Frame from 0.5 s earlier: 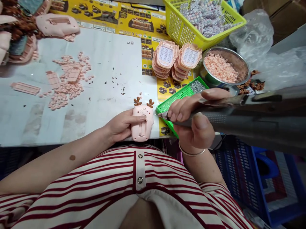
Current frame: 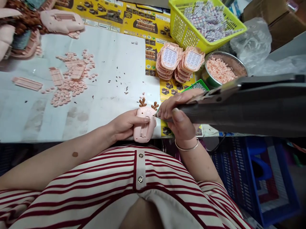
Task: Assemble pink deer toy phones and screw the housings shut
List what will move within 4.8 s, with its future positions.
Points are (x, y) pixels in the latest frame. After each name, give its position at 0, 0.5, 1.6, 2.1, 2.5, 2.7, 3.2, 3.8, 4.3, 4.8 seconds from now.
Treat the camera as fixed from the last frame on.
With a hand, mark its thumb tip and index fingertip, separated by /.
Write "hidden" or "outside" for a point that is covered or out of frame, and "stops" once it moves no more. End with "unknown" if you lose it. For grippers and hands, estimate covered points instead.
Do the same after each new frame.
pink deer toy phone: (144, 124) (144, 125) (145, 124) (143, 122) (142, 121) (141, 120) (142, 115) (140, 111) (140, 111) (142, 112)
grey electric screwdriver: (234, 109) (241, 118) (240, 111) (228, 102) (221, 96) (247, 107) (231, 94) (237, 126) (233, 118) (232, 123)
right hand: (169, 108)/(165, 97) (180, 114)/(174, 96) (197, 108)/(202, 95) unknown

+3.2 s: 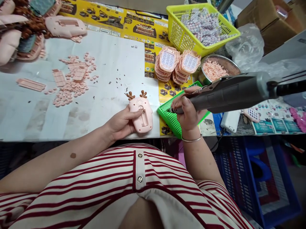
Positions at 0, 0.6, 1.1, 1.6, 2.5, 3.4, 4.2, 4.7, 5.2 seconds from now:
pink deer toy phone: (141, 114) (139, 111) (139, 111) (141, 112) (140, 111) (139, 108) (130, 108) (104, 122) (14, 172)
grey electric screwdriver: (225, 94) (229, 122) (226, 116) (224, 120) (224, 90) hidden (256, 117) stops
left hand: (145, 111)/(144, 101) (142, 106)/(142, 98) (142, 105)/(143, 98) (144, 107)/(143, 97) (142, 106)/(142, 98) (143, 103)/(141, 94) (125, 95)/(133, 91) (94, 117)/(112, 111) outside/(2, 130)
right hand: (181, 97)/(184, 91) (178, 122)/(185, 108) (166, 121)/(167, 109) (164, 133)/(162, 116) (179, 96)/(175, 90) unknown

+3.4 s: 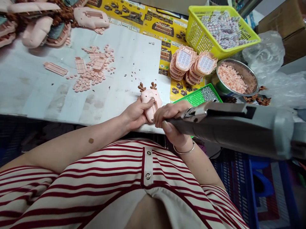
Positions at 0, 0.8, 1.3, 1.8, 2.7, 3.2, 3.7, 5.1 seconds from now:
pink deer toy phone: (151, 104) (143, 102) (121, 112) (34, 147) hidden hidden hidden hidden
pink antlered phone housing with circuit board: hidden outside outside outside outside (105, 97) (112, 105) (104, 88)
pink keypad front cover: hidden hidden hidden hidden hidden hidden (182, 43) (131, 59)
left hand: (156, 100)/(153, 91) (141, 90)/(148, 87) (115, 105)/(128, 103) (24, 125)/(29, 107) (10, 39)/outside (111, 111)/(72, 73) (105, 83)/(129, 94) (87, 65)/(115, 74)

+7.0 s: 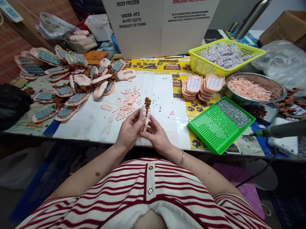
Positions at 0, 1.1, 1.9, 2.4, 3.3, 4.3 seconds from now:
grey electric screwdriver: (286, 130) (286, 130) (286, 130) (286, 130) outside (248, 99)
pink antlered phone housing with circuit board: (143, 118) (136, 127) (151, 130) (154, 119) (169, 138) (173, 136)
pink keypad front cover: (148, 120) (143, 129) (150, 132) (153, 121) hidden hidden
left hand: (146, 116)/(144, 108) (141, 129)/(140, 121) (151, 129)/(148, 121) (156, 127)/(153, 118) (174, 131)/(175, 128) (179, 127)/(178, 128)
right hand: (139, 135)/(145, 111) (142, 138)/(140, 129) (152, 133)/(149, 127) (157, 121)/(151, 121) (284, 138)/(286, 122) (209, 109)/(205, 108)

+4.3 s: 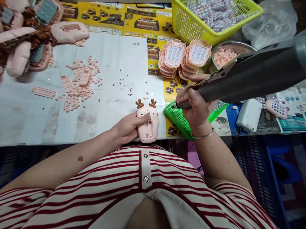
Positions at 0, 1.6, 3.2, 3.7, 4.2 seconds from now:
grey electric screwdriver: (246, 76) hidden (229, 103) (238, 129) hidden
pink antlered phone housing with circuit board: (147, 124) (147, 128) (149, 132) (149, 126) (150, 121)
left hand: (154, 114)/(154, 113) (155, 124)/(157, 116) (159, 129)/(158, 124) unknown

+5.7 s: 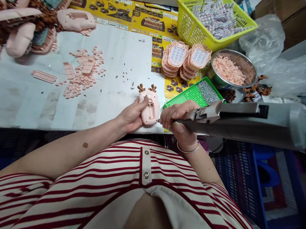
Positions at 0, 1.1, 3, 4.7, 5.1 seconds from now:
grey electric screwdriver: (237, 122) (240, 85) hidden hidden (296, 124)
pink antlered phone housing with circuit board: (149, 107) (149, 108) (131, 116) hidden hidden
pink antlered phone housing with circuit board: hidden hidden hidden (13, 66) (102, 95)
left hand: (151, 95)/(151, 94) (150, 97)/(150, 93) (125, 130)/(133, 107) (46, 80)/(12, 48) (110, 92)/(120, 82)
right hand: (170, 127)/(167, 114) (192, 92)/(195, 85) (140, 134)/(140, 116) (96, 103)/(106, 98) (116, 89)/(122, 89)

